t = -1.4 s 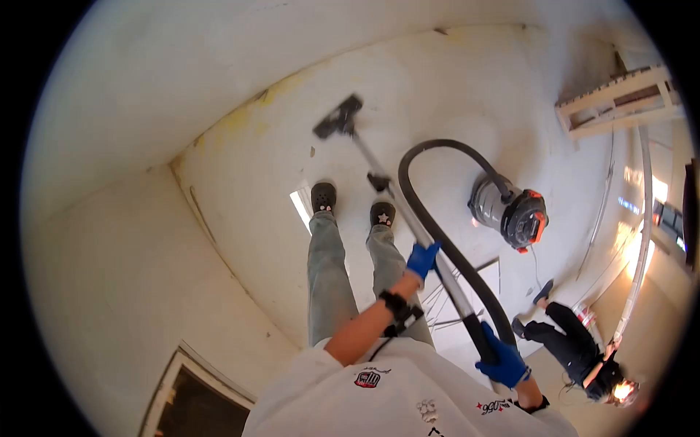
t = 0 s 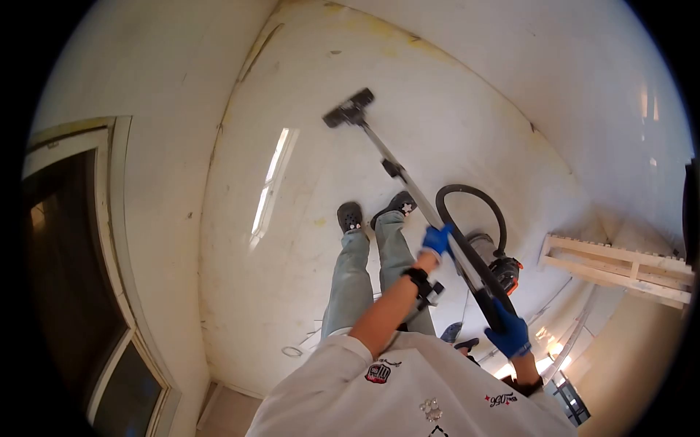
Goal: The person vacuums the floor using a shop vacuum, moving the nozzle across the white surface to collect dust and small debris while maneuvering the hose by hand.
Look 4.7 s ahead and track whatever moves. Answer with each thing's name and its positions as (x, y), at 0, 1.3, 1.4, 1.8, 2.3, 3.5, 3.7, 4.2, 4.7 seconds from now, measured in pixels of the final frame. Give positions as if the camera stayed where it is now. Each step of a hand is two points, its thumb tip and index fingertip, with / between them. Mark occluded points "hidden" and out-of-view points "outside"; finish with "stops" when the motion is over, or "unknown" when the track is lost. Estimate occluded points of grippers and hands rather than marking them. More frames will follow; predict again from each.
shop vacuum wand with floor nozzle and hose: (416, 194) (319, 220) (294, 218) (374, 255) (304, 241) (253, 265) (297, 273) (407, 299) (267, 302)
left hand: (447, 220)/(437, 224) (350, 213)/(354, 219) (327, 210)/(331, 218) (436, 284)/(436, 290) (347, 244)/(346, 248) (289, 255)/(297, 264) (334, 266)/(338, 270) (446, 306)/(450, 313) (283, 295)/(283, 293)
right hand: (487, 327)/(499, 295) (406, 311)/(405, 280) (382, 307)/(379, 277) (478, 367)/(478, 343) (397, 330)/(390, 307) (335, 339)/(325, 314) (390, 342)/(383, 321) (494, 369)/(494, 355) (323, 369)/(321, 349)

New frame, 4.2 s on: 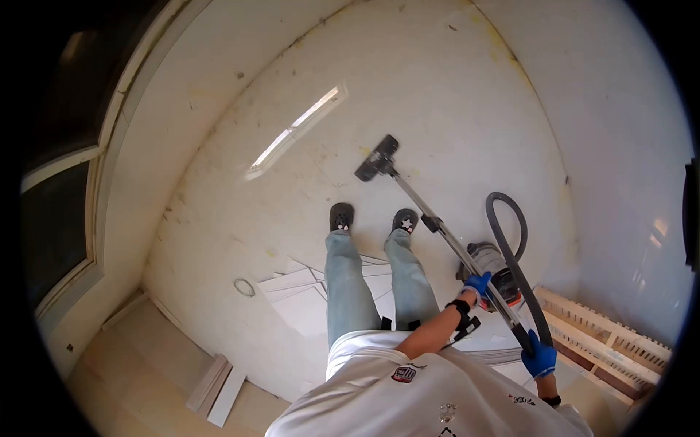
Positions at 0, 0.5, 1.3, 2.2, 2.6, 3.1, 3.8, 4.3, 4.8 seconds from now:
shop vacuum wand with floor nozzle and hose: (453, 243) (300, 172) (292, 168) (302, 149) (372, 203) (333, 157) (420, 266) (457, 267) (475, 282)
left hand: (487, 266)/(486, 278) (311, 185)/(310, 184) (312, 180)/(311, 187) (332, 160)/(330, 176) (401, 227)/(395, 229) (354, 175)/(350, 186) (433, 302)/(422, 299) (464, 283)/(455, 292) (483, 304)/(472, 304)
right hand: (525, 347)/(531, 328) (331, 285)/(342, 255) (329, 287)/(339, 254) (353, 264)/(362, 239) (423, 341)/(430, 314) (384, 284)/(398, 257) (431, 393)/(447, 386) (479, 371)/(492, 358) (480, 381)/(492, 373)

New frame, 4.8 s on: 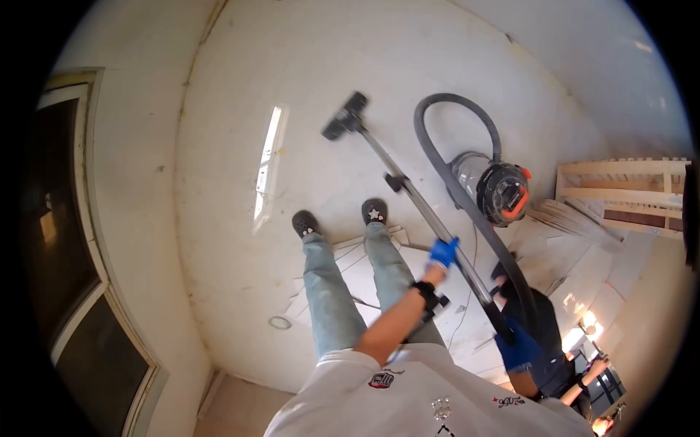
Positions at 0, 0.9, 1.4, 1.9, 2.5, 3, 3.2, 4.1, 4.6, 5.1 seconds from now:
shop vacuum wand with floor nozzle and hose: (427, 212) (470, 211) (353, 203) (186, 270) (192, 275) (181, 289) (186, 301) (161, 320) (174, 315) (149, 301)
left hand: (456, 231)/(448, 236) (505, 230)/(499, 240) (392, 189)/(402, 200) (227, 264)/(235, 262) (267, 375)/(269, 372) (198, 370)/(197, 361) (191, 363)/(187, 349) (207, 349)/(206, 341) (230, 352)/(233, 340) (202, 326)/(199, 312)
right hand: (495, 333)/(510, 316) (560, 333)/(570, 308) (495, 295)/(484, 266) (240, 288)/(226, 260) (241, 284)/(227, 260) (221, 292)/(207, 267) (240, 320)/(226, 293) (201, 375)/(196, 353) (223, 378)/(219, 352) (189, 347)/(187, 323)

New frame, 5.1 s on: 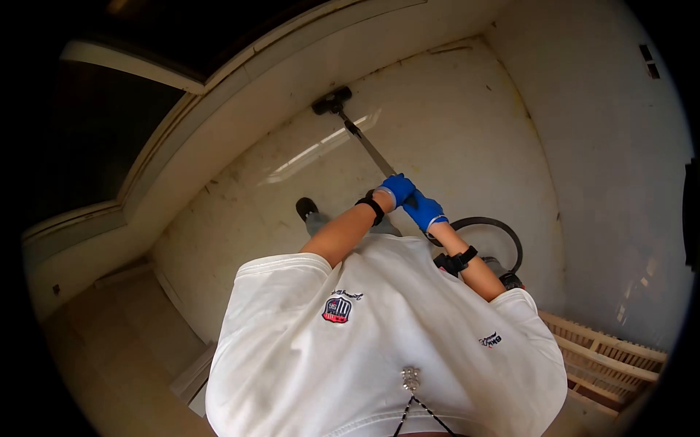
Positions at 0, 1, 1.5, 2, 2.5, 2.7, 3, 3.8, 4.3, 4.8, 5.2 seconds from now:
shop vacuum wand with floor nozzle and hose: (372, 152) (350, 198) (293, 189) (330, 196) (323, 190) (340, 200) (306, 178) (279, 208) (272, 220) (291, 225) (288, 234)
left hand: (412, 201)/(413, 192) (420, 222)/(416, 218) (350, 207)/(348, 203) (391, 215)/(391, 213) (388, 224)/(390, 219) (399, 233)/(404, 231) (349, 212)/(351, 206) (316, 244)/(318, 235) (312, 251)/(313, 242) (310, 253)/(312, 244) (313, 266)/(314, 257)
right hand: (407, 203)/(414, 191) (415, 228)/(419, 217) (342, 217)/(345, 197) (386, 224)/(392, 210) (390, 233)/(396, 210) (398, 242)/(400, 227) (342, 222)/(342, 217) (299, 253)/(306, 247) (288, 262)/(299, 262) (290, 264)/(304, 256) (295, 280)/(307, 270)

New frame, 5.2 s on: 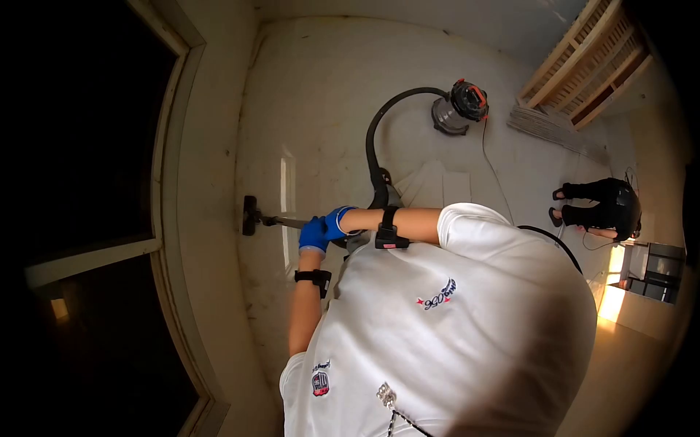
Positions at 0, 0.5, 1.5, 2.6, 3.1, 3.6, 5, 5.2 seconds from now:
shop vacuum wand with floor nozzle and hose: (291, 223) (282, 229) (303, 226) (344, 167) (377, 128) (446, 144) (362, 127) (367, 134)
left hand: (335, 223)/(329, 218) (321, 227)/(319, 223) (358, 223)/(356, 220) (393, 181)/(390, 170) (379, 209)/(350, 194) (373, 217)/(347, 196) (388, 212)/(359, 199) (411, 175)/(391, 155)
right hand: (329, 236)/(332, 225) (327, 245)/(329, 234) (367, 237)/(359, 213) (404, 185)/(397, 162) (450, 135)/(443, 121) (501, 163)/(498, 154) (416, 141)/(409, 129) (429, 146)/(419, 134)

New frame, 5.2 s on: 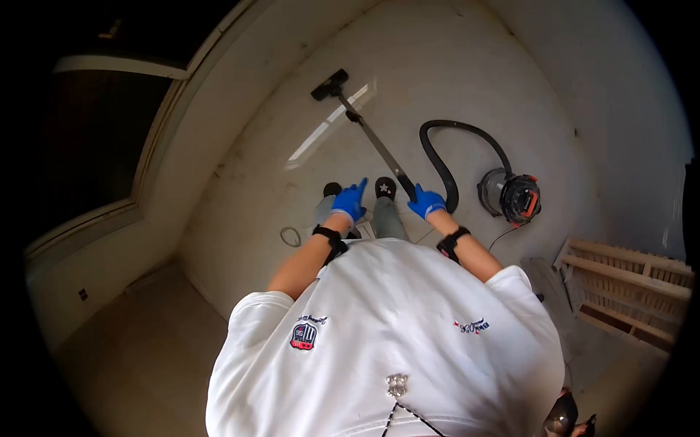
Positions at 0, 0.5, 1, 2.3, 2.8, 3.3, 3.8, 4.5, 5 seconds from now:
shop vacuum wand with floor nozzle and hose: (373, 139) (407, 206) (287, 168) (247, 194) (226, 173) (255, 189) (233, 153) (234, 145) (244, 188)
left hand: (363, 208)/(365, 177) (434, 264)/(449, 240) (340, 184)/(342, 179) (282, 231)/(288, 229) (263, 202)/(267, 197) (289, 229)/(297, 226) (266, 184)/(274, 176) (272, 174)/(278, 168) (286, 209)/(290, 208)
right hand: (410, 203)/(419, 184) (482, 280)/(482, 253) (339, 202)/(345, 178) (271, 249)/(285, 234) (237, 217)/(251, 205) (277, 244)/(292, 230) (257, 190)/(270, 177) (250, 184)/(263, 171) (264, 225)/(274, 208)

